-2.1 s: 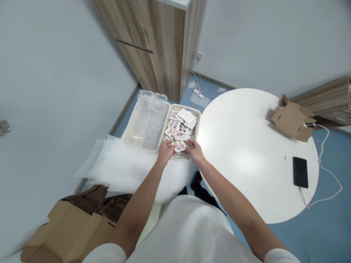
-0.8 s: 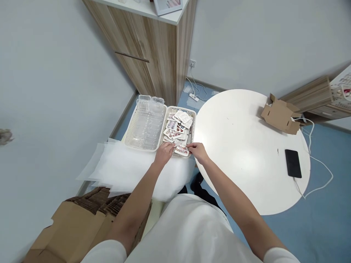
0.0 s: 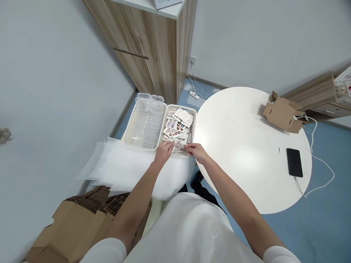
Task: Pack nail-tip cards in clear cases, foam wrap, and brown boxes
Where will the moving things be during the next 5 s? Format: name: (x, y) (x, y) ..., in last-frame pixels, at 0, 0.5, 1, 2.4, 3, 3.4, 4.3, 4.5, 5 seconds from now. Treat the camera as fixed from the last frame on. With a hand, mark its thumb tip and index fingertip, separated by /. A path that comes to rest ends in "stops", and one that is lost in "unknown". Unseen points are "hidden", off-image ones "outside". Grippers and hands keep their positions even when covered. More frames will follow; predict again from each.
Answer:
white nail-tip card: (179, 147) (177, 142) (189, 145) (257, 185) (246, 179) (244, 178) stops
left hand: (173, 147)/(176, 144) (175, 143)/(173, 141) (189, 150)/(186, 147) (259, 178)/(258, 177) (243, 186)/(244, 177) (242, 187)/(242, 177) (241, 184)/(239, 174) stops
right hand: (186, 150)/(185, 148) (185, 150)/(185, 147) (195, 150)/(195, 146) (267, 184)/(261, 179) (254, 184)/(253, 182) (253, 185)/(250, 179) (283, 169)/(288, 164) (281, 167)/(288, 163) (279, 175)/(281, 168)

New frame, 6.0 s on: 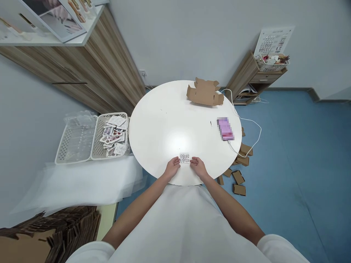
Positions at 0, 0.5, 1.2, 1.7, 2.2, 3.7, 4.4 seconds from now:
white nail-tip card: (184, 159) (185, 158) (185, 158) (188, 158) (190, 157) (144, 145) (142, 144)
left hand: (179, 166)/(178, 158) (180, 163)/(180, 154) (180, 163)/(181, 154) (184, 164)/(183, 151) (186, 164)/(185, 151) (140, 152)/(140, 142) (140, 156)/(138, 146)
right hand: (192, 165)/(192, 158) (190, 164)/(190, 153) (190, 164)/(189, 154) (192, 164)/(192, 151) (196, 164)/(195, 151) (149, 150)/(149, 140) (148, 155)/(150, 143)

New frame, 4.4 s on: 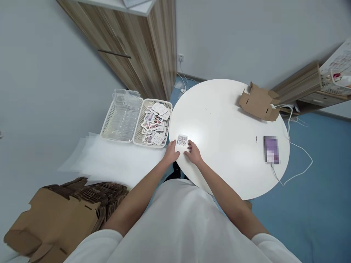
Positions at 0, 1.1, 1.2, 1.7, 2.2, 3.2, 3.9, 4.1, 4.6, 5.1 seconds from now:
clear hinged plastic case: hidden hidden hidden hidden hidden (120, 134) (117, 131) (121, 132) (170, 144) (219, 169)
left hand: (178, 152)/(176, 141) (157, 161)/(155, 154) (151, 158)/(149, 152) (115, 142)/(112, 135) (115, 133)/(110, 126) (116, 133)/(111, 125) (111, 127)/(109, 118) (116, 127)/(114, 119) (163, 144)/(160, 141) (215, 169)/(209, 167)
right hand: (186, 153)/(189, 141) (165, 160)/(162, 156) (159, 158)/(156, 154) (133, 149)/(131, 141) (121, 137)/(121, 127) (119, 136)/(121, 126) (120, 135)/(124, 124) (126, 136)/(129, 124) (177, 146)/(178, 134) (231, 176)/(228, 165)

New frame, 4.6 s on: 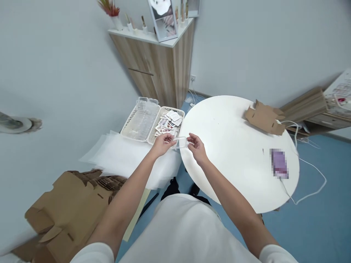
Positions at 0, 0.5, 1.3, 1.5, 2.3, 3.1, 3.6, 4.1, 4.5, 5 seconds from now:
clear hinged plastic case: (182, 142) (226, 170) (233, 175) (232, 177) (241, 183) (245, 179) (246, 183) (242, 183) (243, 182) (245, 183)
left hand: (176, 142)/(174, 139) (223, 169)/(217, 168) (227, 174)/(222, 172) (229, 172)/(226, 170) (239, 177)/(236, 173) (240, 189)/(234, 171) (240, 195)/(244, 173) (238, 194)/(241, 173) (240, 194)/(242, 173) (244, 195)/(244, 173)
right hand: (189, 145)/(190, 134) (238, 178)/(235, 169) (241, 182)/(241, 178) (240, 183)/(240, 179) (248, 178)/(244, 176) (256, 183)/(255, 177) (257, 188)/(255, 181) (248, 202)/(249, 184) (246, 197)/(247, 183) (248, 197)/(249, 184)

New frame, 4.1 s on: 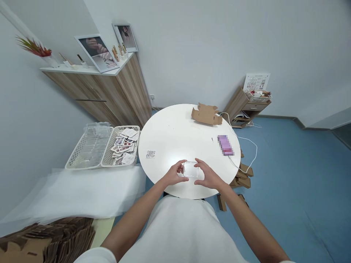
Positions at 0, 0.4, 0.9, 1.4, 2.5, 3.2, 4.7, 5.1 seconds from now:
clear hinged plastic case: (190, 169) (191, 169) (192, 168) (193, 168) (191, 164) (190, 167) (190, 162) (190, 162)
left hand: (188, 180)/(188, 162) (189, 179)/(188, 161) (192, 179)/(190, 161) (193, 179)/(190, 161) (187, 177)/(185, 165) (186, 178)/(184, 168) (183, 179)/(180, 169) (147, 163)/(148, 155)
right hand: (196, 184)/(195, 168) (196, 180)/(194, 168) (196, 179)/(195, 168) (197, 179)/(197, 169) (197, 160)/(195, 158) (197, 176)/(196, 170) (197, 172)/(198, 165) (175, 166)/(177, 157)

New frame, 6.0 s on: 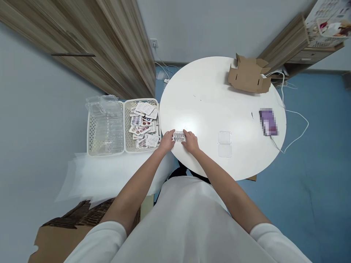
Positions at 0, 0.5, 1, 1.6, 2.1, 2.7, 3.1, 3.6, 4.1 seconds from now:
white nail-tip card: (179, 137) (197, 142) (226, 153) (225, 150) (224, 151) (224, 151) (225, 152) (236, 156) (241, 160)
clear hinged plastic case: (225, 144) (225, 144) (225, 144) (225, 144) (225, 144) (225, 144) (226, 146) (236, 150) (241, 151)
left hand: (174, 142)/(175, 131) (190, 147)/(192, 135) (220, 158)/(221, 146) (220, 157)/(220, 145) (219, 157)/(220, 145) (219, 156)/(217, 149) (221, 155)/(220, 151) (233, 159)/(227, 153) (235, 161)/(230, 155)
right hand: (183, 142)/(183, 131) (200, 148)/(202, 134) (229, 159)/(231, 146) (228, 156)/(228, 145) (228, 157)/(228, 145) (234, 155)/(233, 145) (233, 156)/(230, 146) (248, 152)/(242, 148) (253, 149)/(246, 145)

